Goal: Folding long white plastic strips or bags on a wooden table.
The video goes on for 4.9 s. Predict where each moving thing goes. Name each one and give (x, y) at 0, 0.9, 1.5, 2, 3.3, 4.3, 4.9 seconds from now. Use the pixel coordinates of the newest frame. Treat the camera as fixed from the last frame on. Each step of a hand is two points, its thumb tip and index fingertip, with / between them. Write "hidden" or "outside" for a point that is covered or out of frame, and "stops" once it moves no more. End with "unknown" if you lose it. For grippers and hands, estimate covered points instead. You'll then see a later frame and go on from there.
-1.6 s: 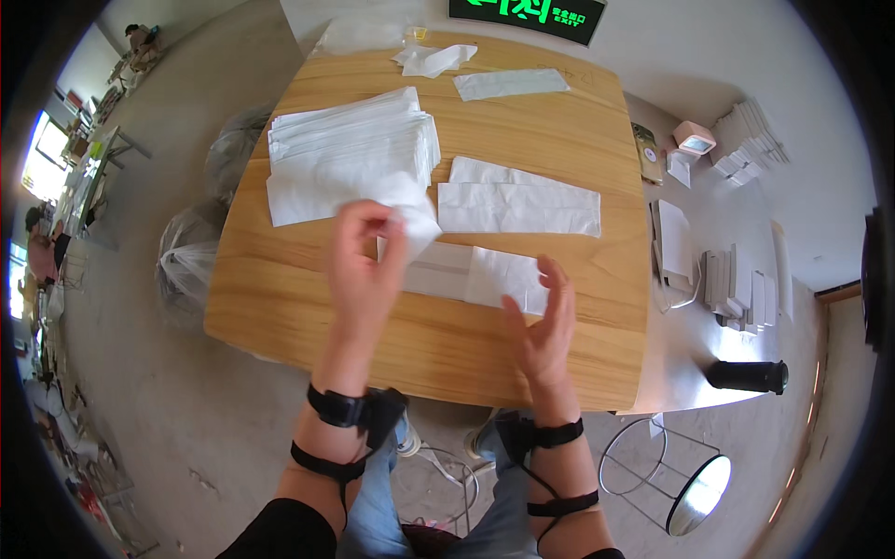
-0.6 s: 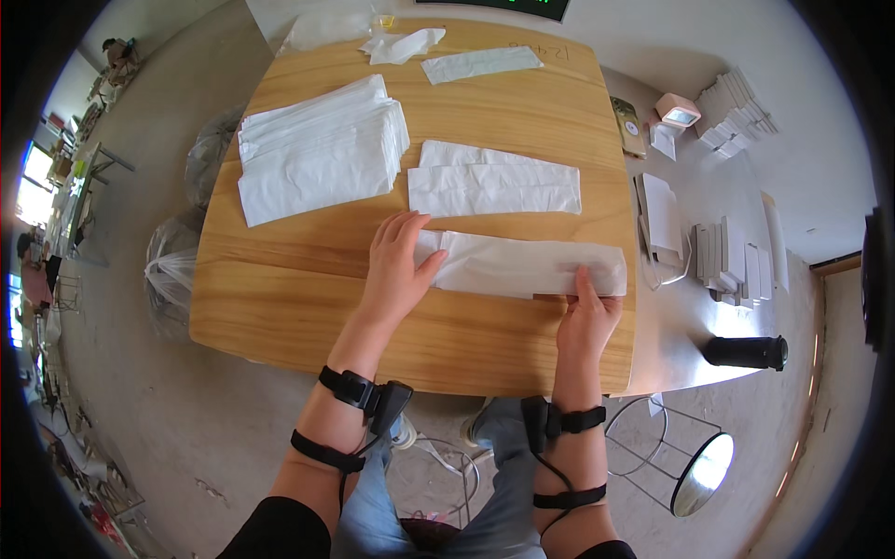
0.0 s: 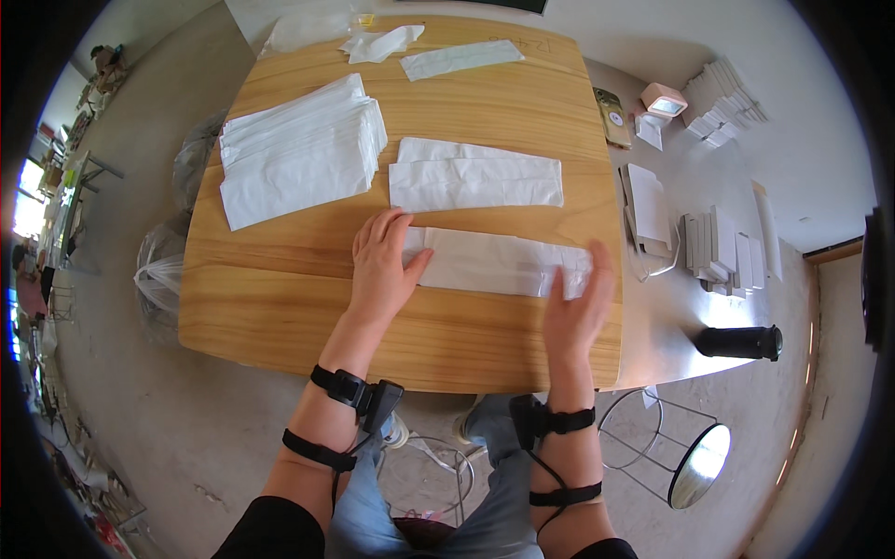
left hand: (424, 252)/(409, 217) (382, 222)/(382, 218) (391, 218)/(393, 214) (386, 216)/(390, 213) (415, 235)/(414, 223) (425, 256)/(427, 235) (426, 257)/(429, 235)
right hand: (557, 272)/(588, 248) (474, 290)/(503, 244) (482, 288)/(516, 238) (471, 285)/(509, 235) (506, 266)/(526, 245) (512, 270)/(534, 248) (468, 283)/(498, 237)

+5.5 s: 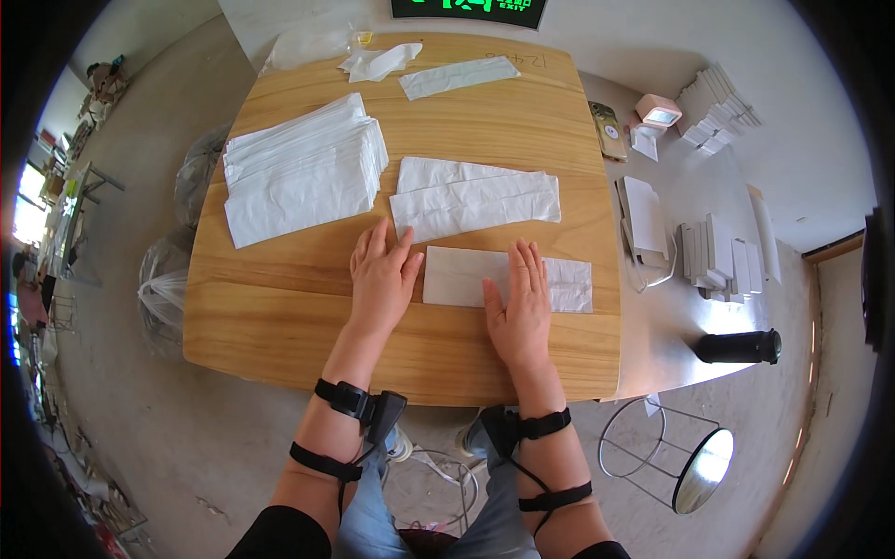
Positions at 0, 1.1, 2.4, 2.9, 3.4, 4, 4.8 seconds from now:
long white plastic strip: (475, 204) (434, 266) (424, 272) (421, 273) (420, 272) (416, 273) (426, 275)
left hand: (413, 255)/(403, 230) (353, 257)/(349, 231) (472, 299)/(478, 282) (478, 305)/(478, 279) (477, 286)/(475, 280) (332, 225)/(329, 221) (416, 254)/(409, 229)
right hand: (490, 281)/(516, 247) (514, 269)/(523, 259) (504, 297)/(522, 276) (502, 290)/(520, 276) (497, 286)/(521, 270) (501, 295)/(520, 272) (510, 292)/(529, 272)

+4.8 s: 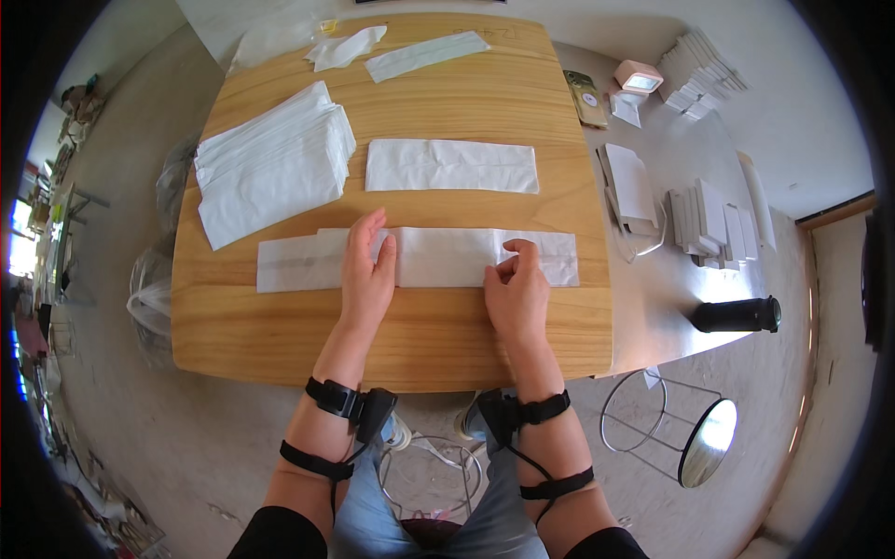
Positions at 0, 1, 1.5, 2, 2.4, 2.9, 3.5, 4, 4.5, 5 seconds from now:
folded white plastic strip bundle: (557, 260) (529, 258) (527, 256) (523, 251) (463, 244) (452, 256) (444, 255) stops
long white plastic strip: (403, 259) (329, 260) (329, 260) (329, 260) (329, 260) (329, 260) (329, 260) (329, 260) (344, 258) (340, 255)
left hand: (390, 238)/(382, 213) (490, 302)/(499, 259) (488, 273)/(495, 238) (492, 266)/(488, 227) (387, 219)/(418, 220) (414, 246)/(396, 214) (410, 246)/(389, 212) (409, 248)/(394, 211) (272, 255)/(258, 257) (308, 233)/(297, 213)
right hand: (492, 270)/(510, 247) (568, 261)/(579, 259) (554, 253)/(571, 240) (534, 249)/(557, 231) (438, 267)/(449, 244) (506, 260)/(511, 239) (462, 278)/(490, 227) (458, 280)/(486, 232) (460, 281)/(489, 232) (435, 288)/(470, 222)

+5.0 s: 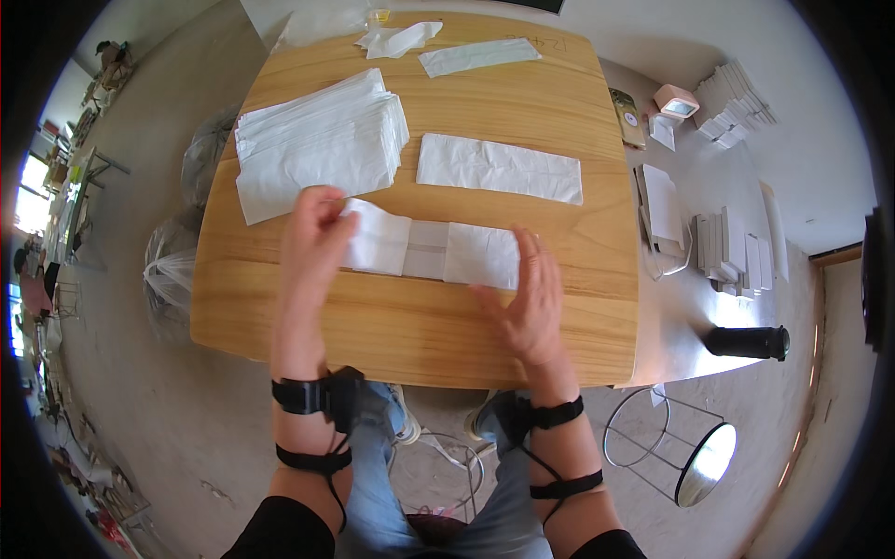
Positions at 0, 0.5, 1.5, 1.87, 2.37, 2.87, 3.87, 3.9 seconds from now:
long white plastic strip: (392, 243) (464, 253) (517, 261) (517, 259) (504, 258) (502, 257) (512, 258) (512, 257)
left hand: (359, 217)/(348, 196) (404, 221)/(392, 190) (444, 245)/(435, 208) (446, 248)/(437, 210) (444, 243)/(436, 233) (406, 213)/(408, 198) (461, 256)/(455, 212) (469, 266)/(463, 214)
right hand: (480, 286)/(524, 226) (525, 256)/(554, 234) (592, 259)/(623, 244) (587, 260)/(620, 239) unknown

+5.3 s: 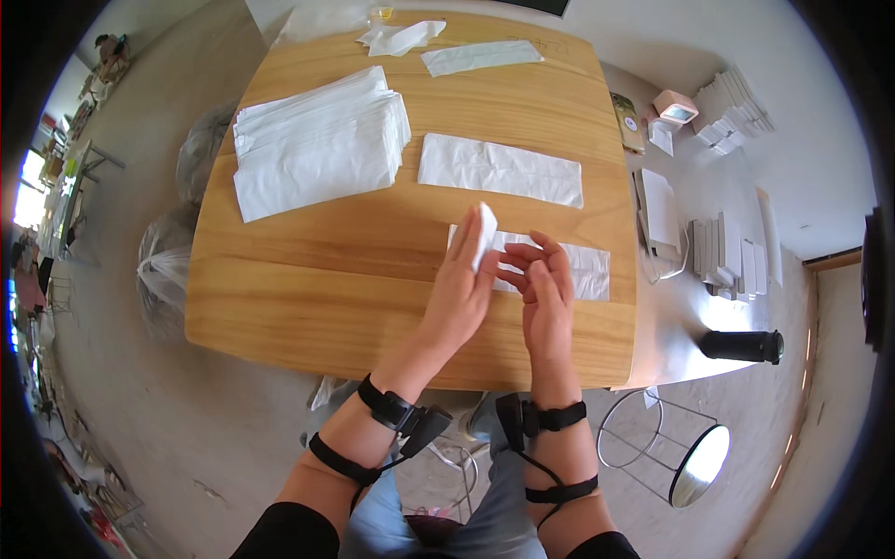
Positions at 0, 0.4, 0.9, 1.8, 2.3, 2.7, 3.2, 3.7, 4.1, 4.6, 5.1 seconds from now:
long white plastic strip: (515, 261) (518, 266) (529, 263) (613, 276) stops
long white plastic strip: (502, 169) (502, 169) (502, 169) (502, 169) (502, 169) (502, 169) (505, 171) (517, 216) (462, 251) (453, 255) (452, 255)
left hand: (495, 257)/(479, 214) (467, 255)/(468, 214) (446, 254)/(456, 231) (460, 268)/(457, 230) (457, 269)/(453, 227) (451, 222)/(446, 189) (449, 194)/(443, 172) (445, 214)/(451, 187) (377, 234)/(376, 224) (363, 258)/(369, 231) (440, 258)/(440, 223)
right hand: (524, 265)/(529, 233) (524, 268)/(554, 239) (528, 265)/(561, 230) unknown

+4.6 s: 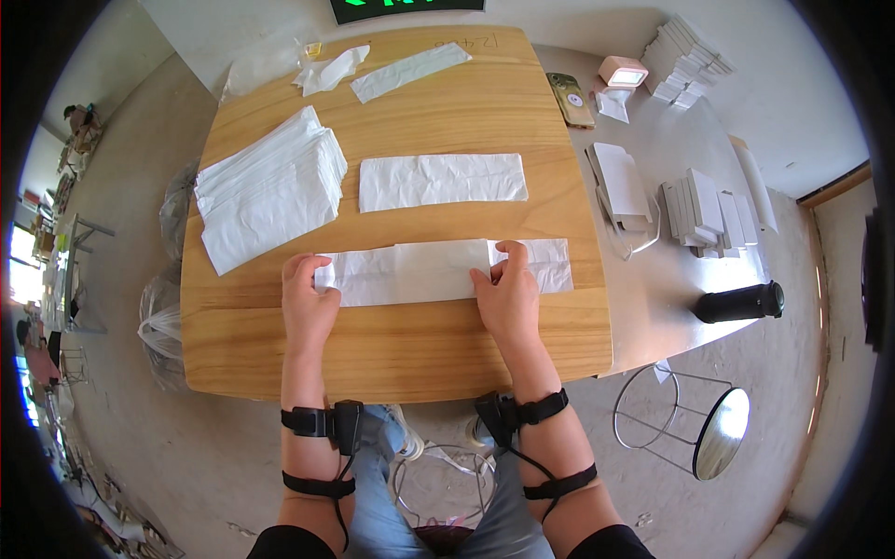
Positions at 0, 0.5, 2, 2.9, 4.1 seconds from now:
long white plastic strip: (550, 264) (550, 264) (550, 264) (550, 264) (526, 267)
left hand: (327, 290)/(327, 264) (394, 277)/(388, 244) (455, 279)/(451, 277) (380, 265)/(378, 240) (492, 314)/(493, 268)
right hand: (477, 275)/(501, 251) (483, 279)/(505, 250) (471, 282)/(492, 254) (487, 283)/(503, 259) (562, 271)/(574, 269)

